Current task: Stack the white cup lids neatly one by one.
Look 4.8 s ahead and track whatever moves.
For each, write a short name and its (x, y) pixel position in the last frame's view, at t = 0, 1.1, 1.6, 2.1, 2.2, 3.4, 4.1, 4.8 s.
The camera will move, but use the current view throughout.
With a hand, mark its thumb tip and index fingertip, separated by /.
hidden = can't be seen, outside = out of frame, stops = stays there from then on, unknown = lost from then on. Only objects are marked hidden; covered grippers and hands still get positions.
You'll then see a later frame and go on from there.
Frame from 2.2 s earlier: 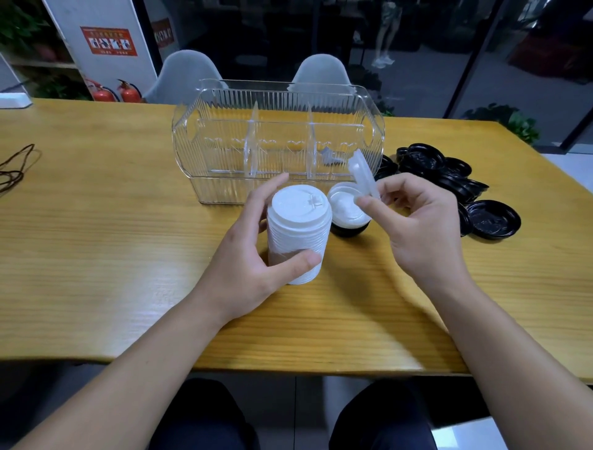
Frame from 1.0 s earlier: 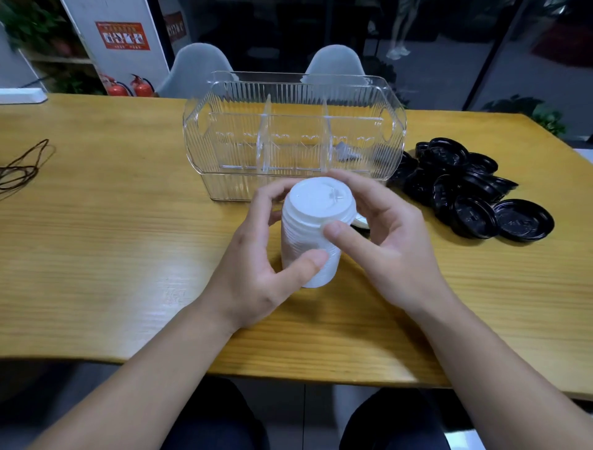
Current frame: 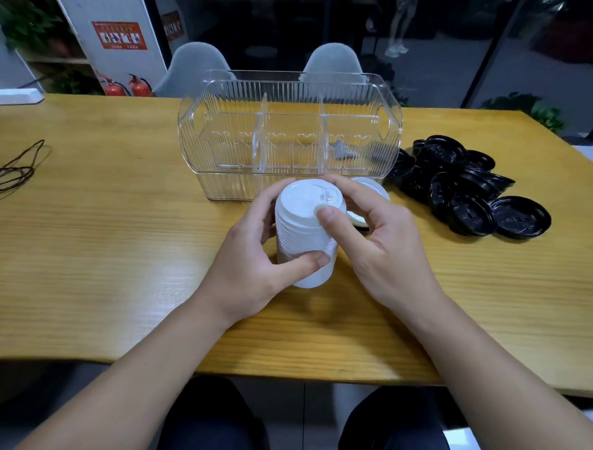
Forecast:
white cup lid: (367, 198) (365, 203) (382, 174) (362, 169) (348, 179) (320, 203) (318, 204) (310, 196)
left hand: (325, 255)/(296, 186) (319, 246)/(293, 186) (322, 255)/(300, 194) (323, 248)/(298, 179) (316, 241)/(299, 179) (327, 254)/(300, 179) (329, 257)/(295, 181) (323, 243)/(293, 176)
right hand: (327, 208)/(321, 185) (360, 226)/(367, 225) (390, 186)/(391, 199) (388, 189)/(379, 153) (376, 199)/(361, 165) (340, 218)/(336, 180) (329, 223)/(337, 186) (356, 226)/(367, 208)

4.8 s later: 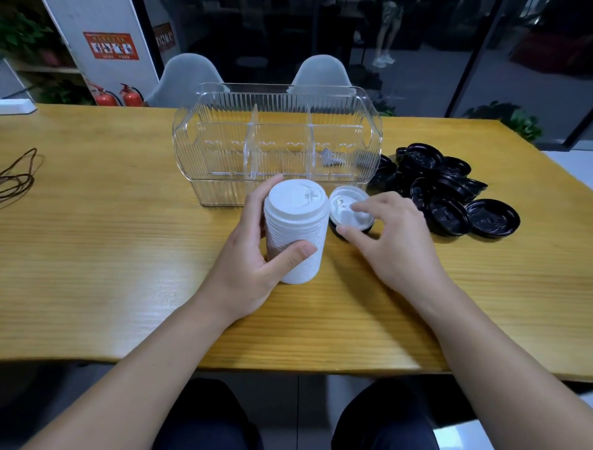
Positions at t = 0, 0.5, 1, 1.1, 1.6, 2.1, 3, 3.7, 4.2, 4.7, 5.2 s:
white cup lid: (350, 206) (354, 210) (361, 176) (358, 172) (334, 178) (300, 190) (291, 193) (295, 196) stops
white cup lid: hidden hidden (348, 211) (348, 211) (348, 211) (348, 211) (348, 211) (348, 211) (350, 209) (360, 212) (362, 176)
left hand: (310, 244)/(282, 183) (310, 244)/(282, 183) (310, 244)/(284, 185) (309, 245)/(282, 183) (309, 247)/(269, 170) (305, 247)/(278, 182) (309, 249)/(268, 172) (308, 250)/(281, 181) stops
right hand: (342, 229)/(352, 212) (352, 230)/(356, 229) (376, 197)/(373, 201) (377, 190)/(366, 200) (365, 185)/(367, 160) (326, 217)/(332, 191) (295, 209)/(305, 173) (343, 211)/(348, 193) (352, 231)/(354, 232) (348, 222)/(365, 224) (382, 176)/(383, 171)

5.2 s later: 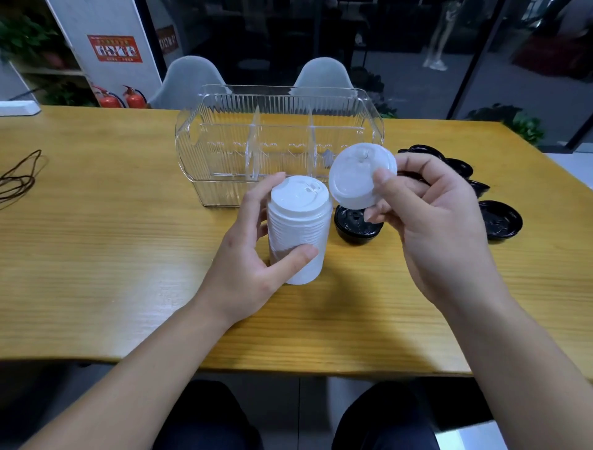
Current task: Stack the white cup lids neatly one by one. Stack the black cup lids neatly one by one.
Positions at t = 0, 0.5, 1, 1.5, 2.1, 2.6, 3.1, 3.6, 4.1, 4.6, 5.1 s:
stack of white cup lids: (298, 234) (299, 233) (298, 236) (300, 236) (301, 237) (303, 234) (254, 220) (192, 192) stops
white cup lid: (362, 175) (359, 170) (305, 188) (299, 194) (302, 198) (305, 199) (249, 186) (183, 158) stops
black cup lid: (358, 221) (358, 221) (358, 221) (358, 221) (358, 221) (358, 221) (358, 221) (358, 221) (358, 221) (366, 209) (371, 211)
left hand: (310, 251)/(283, 182) (310, 252)/(282, 183) (313, 248)/(279, 168) (307, 254)/(265, 171) (310, 256)/(283, 190) (295, 235)/(278, 192) (252, 228)/(237, 197) (189, 192)/(179, 178) (211, 223)/(199, 204) (329, 212)/(338, 216) (332, 220)/(340, 223)
right hand: (383, 176)/(384, 172) (372, 180)/(377, 154) (311, 203)/(328, 178) (303, 210)/(304, 174) (295, 219)/(309, 181) (351, 227)/(340, 210) (283, 224)/(261, 218) (185, 195)/(192, 189) (276, 233)/(285, 211) (353, 226)/(355, 229) (357, 236)/(370, 232)

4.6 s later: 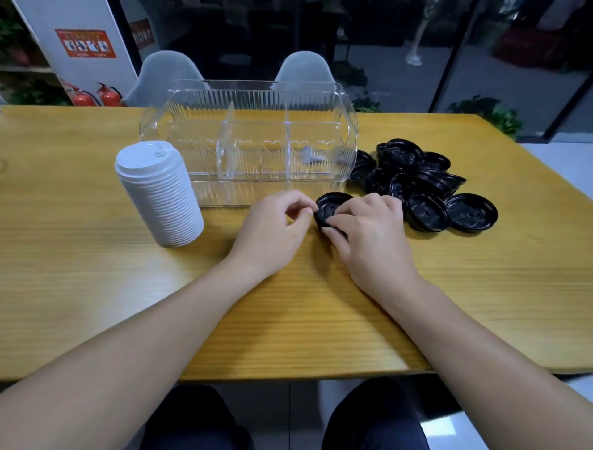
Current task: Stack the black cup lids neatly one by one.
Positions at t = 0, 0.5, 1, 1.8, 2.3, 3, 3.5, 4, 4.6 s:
black cup lid: (335, 208) (343, 212) (321, 204) (300, 243) (302, 243) (306, 247) stops
black cup lid: hidden hidden (347, 214) (347, 214) (349, 214) (350, 207) (355, 209) (359, 191) (317, 199)
left hand: (305, 211)/(315, 215) (308, 218)/(317, 222) (325, 219)/(312, 182) (313, 264)/(313, 224) (317, 248)/(314, 221) (322, 257)/(319, 230) (322, 256)/(319, 231) (323, 257)/(318, 228) (320, 228)/(310, 172)
right hand: (330, 225)/(333, 227) (334, 234)/(348, 230) (321, 233)/(342, 237) (335, 231)/(344, 221) (347, 226)/(346, 230) (351, 216)/(356, 217) (357, 219)/(352, 218) (359, 209)/(364, 204) (321, 234)/(331, 236)

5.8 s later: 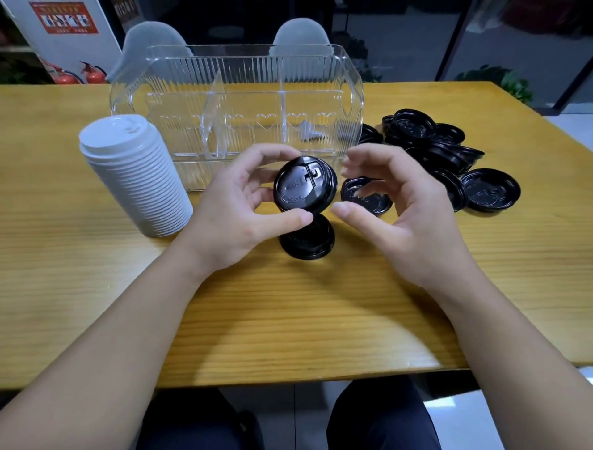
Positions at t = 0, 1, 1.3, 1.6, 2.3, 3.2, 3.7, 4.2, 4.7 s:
black cup lid: (305, 186) (315, 222) (310, 230) (308, 233) (310, 229) (314, 227) (314, 230) (315, 236) (315, 236)
black cup lid: (366, 195) (366, 195) (366, 195) (366, 195) (366, 195) (357, 196) (358, 192) (329, 179) (312, 178)
left hand: (304, 222)/(293, 165) (305, 255)/(305, 198) (303, 256)/(305, 211) (298, 261)/(299, 222) (308, 250)/(310, 208) (318, 248)/(313, 201) (320, 252)/(313, 206) (320, 211)/(309, 162) (319, 216)/(301, 157)
right hand: (339, 209)/(352, 166) (321, 234)/(322, 199) (320, 242)/(318, 207) (315, 246)/(315, 211) (336, 221)/(335, 196) (347, 214)/(356, 215) (356, 206)/(358, 207) (339, 209)/(346, 204) (344, 216)/(332, 204)

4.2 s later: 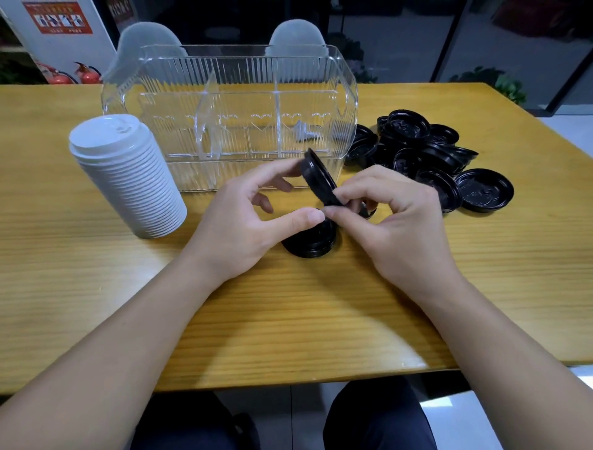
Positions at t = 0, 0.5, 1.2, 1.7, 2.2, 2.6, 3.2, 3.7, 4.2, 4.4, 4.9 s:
black cup lid: (322, 179) (305, 178) (307, 196) (307, 226) (309, 230) (308, 230) (308, 231) (309, 230) (311, 235) stops
black cup lid: (358, 204) (358, 204) (358, 204) (358, 204) (358, 204) (358, 204) (358, 204) (347, 201) (339, 178) (330, 187) (319, 198)
left hand: (314, 211)/(303, 162) (313, 216)/(295, 157) (316, 221)/(298, 167) (305, 246)/(305, 201) (306, 250)/(308, 207) (307, 247)/(309, 205) (303, 252)/(307, 209) (308, 244)/(309, 203) (314, 225)/(298, 150) (317, 236)/(304, 141) (311, 231)/(308, 171)
right hand: (333, 209)/(340, 204) (338, 216)/(326, 204) (328, 210)/(331, 175) (323, 240)/(323, 206) (319, 243)/(320, 206) (321, 245)/(321, 208) (318, 245)/(319, 209) (346, 218)/(347, 206) (356, 186)/(362, 201) (359, 181)/(354, 199) (339, 203)/(344, 161)

